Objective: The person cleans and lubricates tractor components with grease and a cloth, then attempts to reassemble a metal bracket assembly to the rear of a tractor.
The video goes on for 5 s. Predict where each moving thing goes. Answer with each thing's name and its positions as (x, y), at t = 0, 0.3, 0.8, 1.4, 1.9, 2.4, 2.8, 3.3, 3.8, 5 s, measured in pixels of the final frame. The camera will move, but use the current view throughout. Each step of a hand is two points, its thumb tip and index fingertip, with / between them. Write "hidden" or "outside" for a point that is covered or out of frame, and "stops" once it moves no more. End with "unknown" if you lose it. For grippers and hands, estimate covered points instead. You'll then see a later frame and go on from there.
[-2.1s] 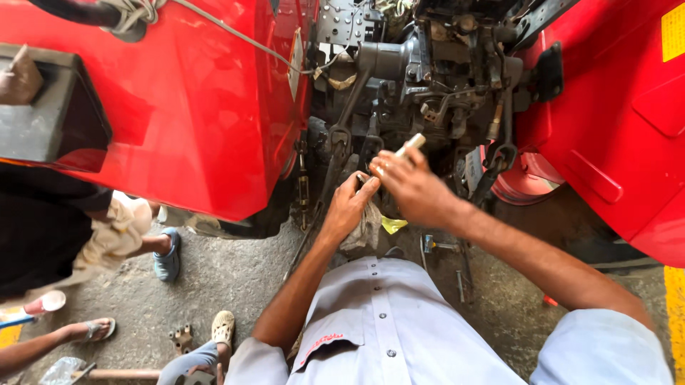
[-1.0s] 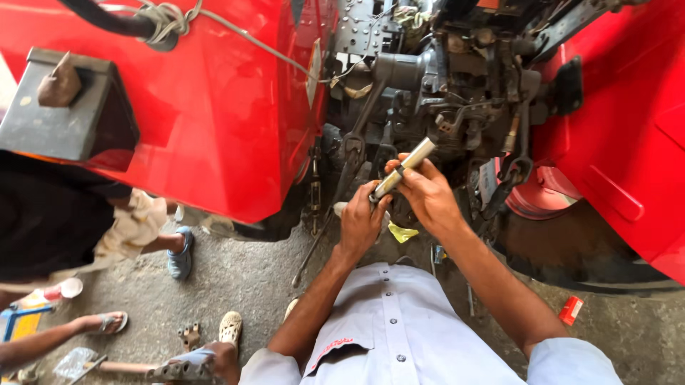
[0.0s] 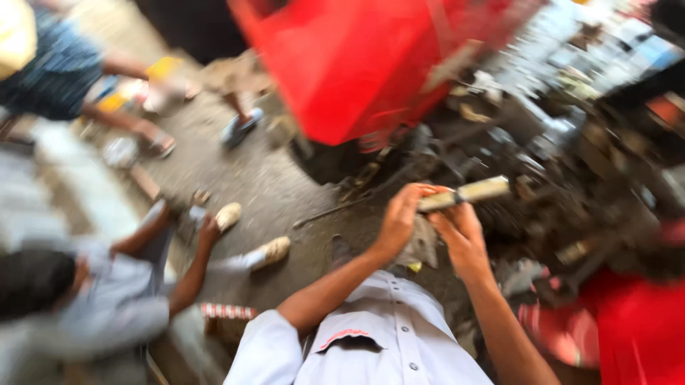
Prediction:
metal pin with black band: (460, 195) (449, 190) (426, 183) (419, 220) (413, 206) (396, 190) (390, 181) (397, 175) stops
dirty white cloth: (417, 246) (423, 246) (420, 265) (378, 245) (388, 241) (381, 234) (382, 228) (395, 228) stops
left hand: (415, 190)/(433, 193) (404, 199)/(419, 194) (414, 222)/(412, 204) (392, 196)/(398, 192) (390, 194)/(399, 196) (366, 195)/(375, 193) (358, 187)/(371, 185) (370, 192)/(379, 184) stops
right hand: (434, 218)/(435, 195) (428, 210)/(425, 192) (426, 206)/(413, 196) (439, 235)/(421, 231) (432, 211)/(416, 199) (417, 217)/(399, 189) (406, 212)/(405, 178) (435, 181)/(424, 159) (430, 186)/(431, 151) (425, 205)/(412, 176)

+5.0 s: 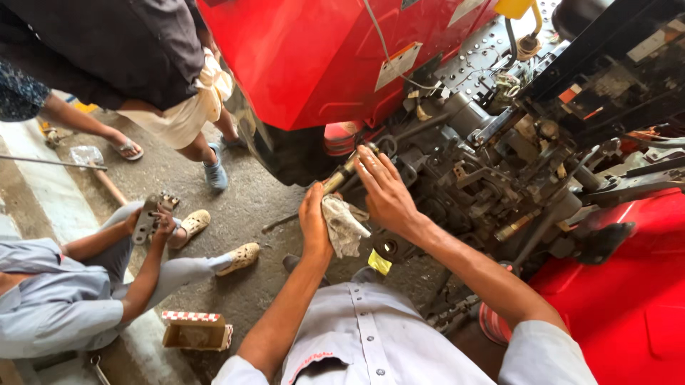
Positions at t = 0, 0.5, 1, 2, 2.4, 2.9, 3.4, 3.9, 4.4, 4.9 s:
metal pin with black band: (345, 172) (348, 167) (348, 162) (348, 162) (361, 189) (318, 203) (307, 200) (306, 213) (407, 224) (566, 297)
dirty white cloth: (344, 225) (345, 222) (349, 217) (345, 218) (339, 231) (266, 241) (196, 250) (194, 243) (218, 273) (340, 256)
grey cast metal bracket with holes: (154, 216) (154, 216) (154, 216) (154, 216) (154, 216) (154, 216) (154, 216) (84, 183) (224, 197) (406, 215)
left hand: (316, 185)/(331, 181) (317, 183)/(331, 178) (320, 182)/(332, 175) (319, 179)/(333, 173) (331, 186)/(346, 187) (253, 197)/(269, 201) (185, 223)/(151, 226) (174, 216)/(155, 229) (199, 243)/(203, 246) (328, 227)/(330, 223)
right hand: (369, 198)/(353, 169) (396, 187)/(390, 149) (386, 184)/(388, 147) (368, 208)/(353, 186) (396, 188)/(388, 178) (356, 194)/(349, 204) (350, 204)/(342, 213) (351, 230)/(342, 235) (436, 259)/(426, 258) (575, 336)/(561, 330)

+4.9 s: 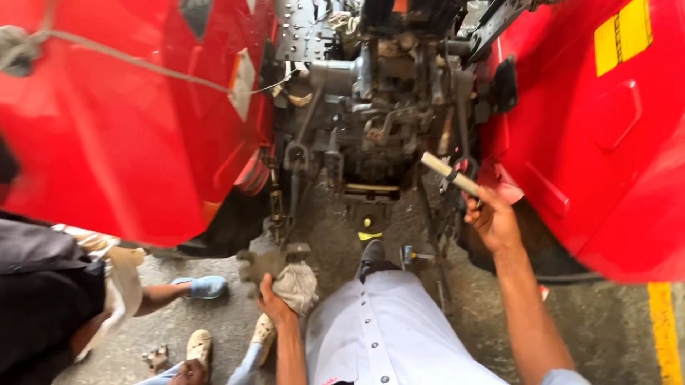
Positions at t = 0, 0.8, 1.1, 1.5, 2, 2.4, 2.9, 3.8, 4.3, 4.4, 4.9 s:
metal pin with black band: (452, 175) (410, 95) (403, 94) (410, 99) (411, 90) (386, 75) (385, 62) (395, 51) stops
dirty white cloth: (296, 287) (324, 224) (313, 218) (309, 215) (318, 215) (323, 226) (322, 242) (307, 233) (280, 229) (270, 227) (229, 236)
grey cast metal bracket with holes: (271, 260) (309, 181) (298, 170) (294, 167) (303, 167) (303, 179) (297, 199) (281, 190) (251, 178) (235, 174) (179, 186)
left hand: (265, 278)/(265, 271) (307, 200)/(302, 192) (299, 192)/(297, 188) (296, 189)/(295, 182) (303, 189)/(301, 184) (304, 202)/(302, 196) (299, 219)/(293, 211) (280, 205)/(291, 193) (261, 205)/(261, 176) (248, 204)/(250, 174) (201, 218)/(211, 188)
right hand: (483, 189)/(474, 192) (437, 83)/(437, 93) (419, 75)/(425, 85) (431, 84)/(434, 95) (435, 80)/(438, 83) (399, 66)/(409, 53) (389, 75)/(387, 72) (302, 196)/(294, 182) (168, 48)/(158, 26) outside outside

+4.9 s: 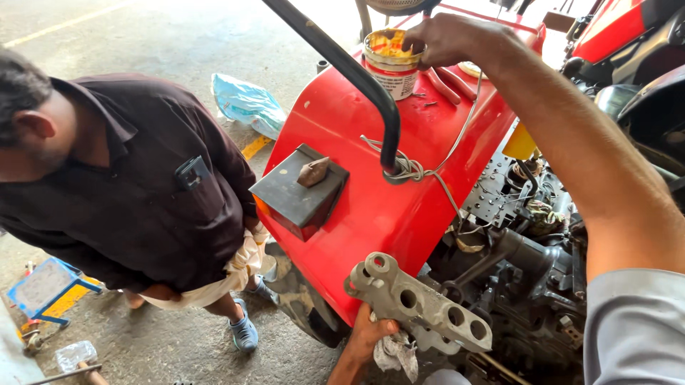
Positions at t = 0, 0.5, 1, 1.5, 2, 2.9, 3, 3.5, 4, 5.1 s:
dirty white cloth: (396, 354) (396, 352) (393, 358) (404, 353) outside outside outside outside outside outside
grey cast metal bracket with holes: (415, 303) (415, 302) (415, 306) (433, 304) (498, 371) outside outside outside outside outside
left hand: (391, 325)/(398, 295) (395, 321)/(395, 290) (395, 324)/(395, 297) (415, 323)/(414, 291) outside/(490, 367) outside outside outside outside outside
right hand: (420, 71)/(405, 47) (411, 55)/(408, 19) (411, 47)/(414, 33) (582, 236)/(537, 250) outside outside outside outside outside outside

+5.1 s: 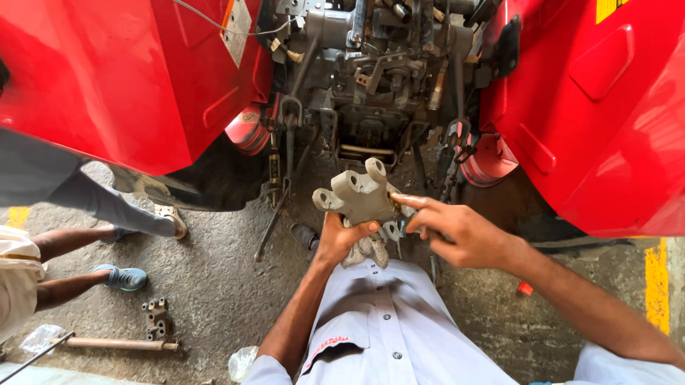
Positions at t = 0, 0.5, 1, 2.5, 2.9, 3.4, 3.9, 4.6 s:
dirty white cloth: (366, 251) (373, 257) (368, 253) (358, 245) (355, 243) (348, 244) (344, 243) (337, 234)
grey cast metal bracket with holes: (366, 198) (374, 209) (374, 203) (371, 193) (367, 194) (350, 193) (341, 193) (332, 191)
left hand: (377, 227)/(371, 205) (389, 239)/(377, 203) (386, 234)/(375, 198) (377, 225)/(372, 193) (375, 226)/(364, 189) (363, 221)/(349, 190) (351, 217)/(340, 195) (344, 211)/(334, 193)
right hand: (440, 237)/(419, 234) (429, 245)/(401, 234) (440, 242)/(425, 240) (438, 242)/(427, 242) (461, 224)/(434, 202) (456, 234)/(433, 172) (444, 190)/(443, 147) (402, 150)/(412, 134)

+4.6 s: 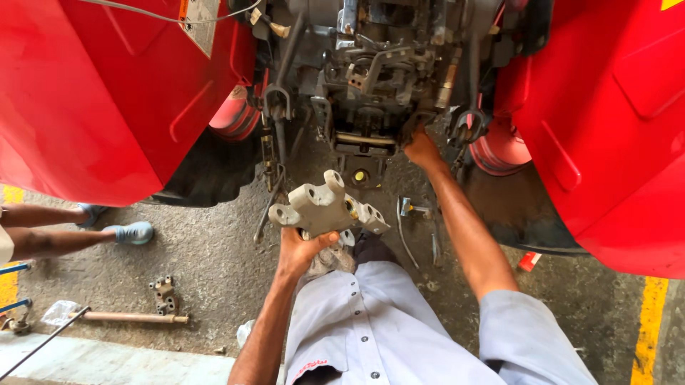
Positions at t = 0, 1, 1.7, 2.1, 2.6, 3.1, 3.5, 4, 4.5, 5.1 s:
dirty white cloth: (330, 260) (334, 246) (340, 269) (346, 274) (353, 285) (356, 287) (307, 255) (372, 249) (371, 293) (377, 284)
grey cast metal bracket with holes: (324, 211) (329, 191) (332, 209) (340, 212) (366, 233) (382, 229) (404, 217) (384, 208) (373, 245) (373, 217)
left hand: (338, 236)/(327, 212) (337, 219)/(326, 190) (351, 242)/(340, 207) (360, 248)/(348, 213) (377, 267)/(363, 226) (382, 267)/(371, 226) (322, 235)/(313, 194) (378, 233)/(372, 212) (383, 259)/(396, 241) (368, 228)/(371, 205)
right hand: (405, 139)/(416, 120) (454, 190)/(445, 146) (415, 265)/(396, 199) (424, 251)/(417, 178) (405, 257)/(389, 197) (405, 240)/(387, 197) (439, 224)/(434, 218) (420, 235)/(397, 202) (412, 254)/(377, 214) (394, 266)/(425, 196)

